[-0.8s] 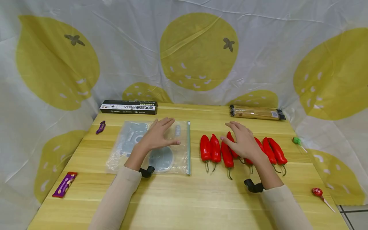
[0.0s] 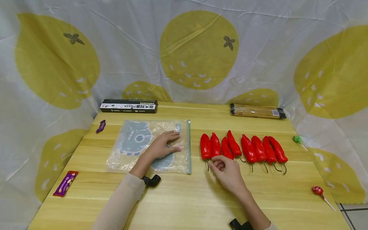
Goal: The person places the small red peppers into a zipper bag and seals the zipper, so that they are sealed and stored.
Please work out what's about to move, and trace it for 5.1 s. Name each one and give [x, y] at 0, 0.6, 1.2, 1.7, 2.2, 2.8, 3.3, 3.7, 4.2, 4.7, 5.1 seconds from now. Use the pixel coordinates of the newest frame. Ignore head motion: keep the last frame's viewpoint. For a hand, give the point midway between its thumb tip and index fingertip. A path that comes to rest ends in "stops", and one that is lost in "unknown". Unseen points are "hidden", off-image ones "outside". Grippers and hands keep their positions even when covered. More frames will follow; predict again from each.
small red pepper: [205, 146] [204, 146] [205, 140] [191, 138] [189, 134] [188, 134] [187, 147] [189, 142] [180, 139] stops
right hand: [206, 164] [202, 167] [213, 154] [202, 144] [203, 131] [209, 133] [211, 137] [207, 145] [198, 137] [207, 138] [218, 157]

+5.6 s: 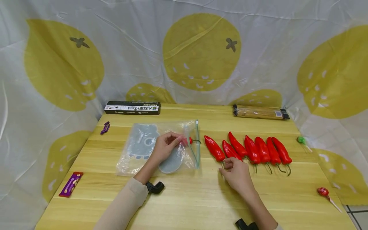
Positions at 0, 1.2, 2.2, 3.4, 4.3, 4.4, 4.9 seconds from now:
small red pepper: [214, 148] [189, 146] [173, 148] stops
right hand: [218, 167] [202, 150] [206, 153] [223, 155] [239, 171] [239, 173] [237, 163]

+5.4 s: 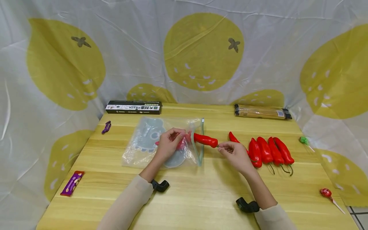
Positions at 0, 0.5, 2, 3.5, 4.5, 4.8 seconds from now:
small red pepper: [204, 140] [190, 137] [188, 136] [182, 131] stops
small red pepper: [235, 140] [235, 140] [235, 140] [235, 140] [232, 147] [218, 146]
right hand: [215, 149] [202, 141] [211, 141] [247, 152] [247, 156] [235, 154]

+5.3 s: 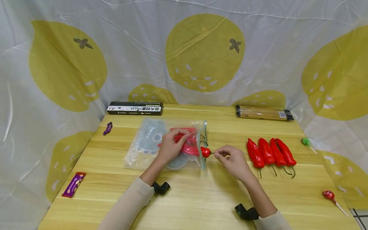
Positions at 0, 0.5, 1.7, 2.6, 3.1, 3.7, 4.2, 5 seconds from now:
small red pepper: [196, 151] [188, 153] [184, 152] stops
small red pepper: [255, 153] [255, 153] [255, 153] [255, 153] [255, 153] [251, 152] [234, 164] [204, 140]
right hand: [211, 155] [202, 153] [210, 146] [224, 150] [255, 168] [257, 171] [254, 163] [221, 139]

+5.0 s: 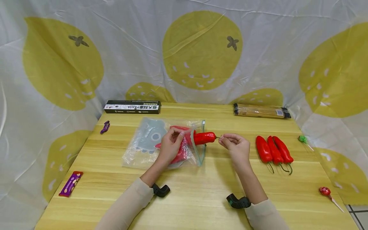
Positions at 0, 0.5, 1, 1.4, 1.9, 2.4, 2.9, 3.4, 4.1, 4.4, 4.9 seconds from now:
small red pepper: [202, 139] [192, 140] [194, 146] [194, 146] [193, 145] [193, 144] [186, 142] stops
right hand: [219, 137] [202, 138] [212, 147] [215, 149] [207, 148] [208, 145] [199, 138] [212, 140] [265, 157] [268, 165] [265, 167]

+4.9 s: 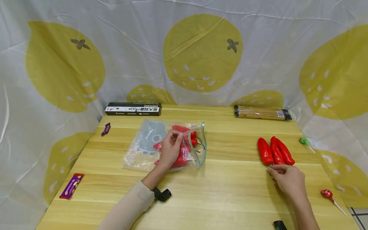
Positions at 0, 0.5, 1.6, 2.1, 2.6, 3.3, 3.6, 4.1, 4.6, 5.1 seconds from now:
small red pepper: [265, 151] [256, 143] [193, 142] [191, 139] [190, 138] [182, 137] stops
right hand: [266, 169] [263, 160] [201, 148] [199, 142] [211, 138] [198, 137] [213, 141] [269, 156] [286, 169] [287, 170]

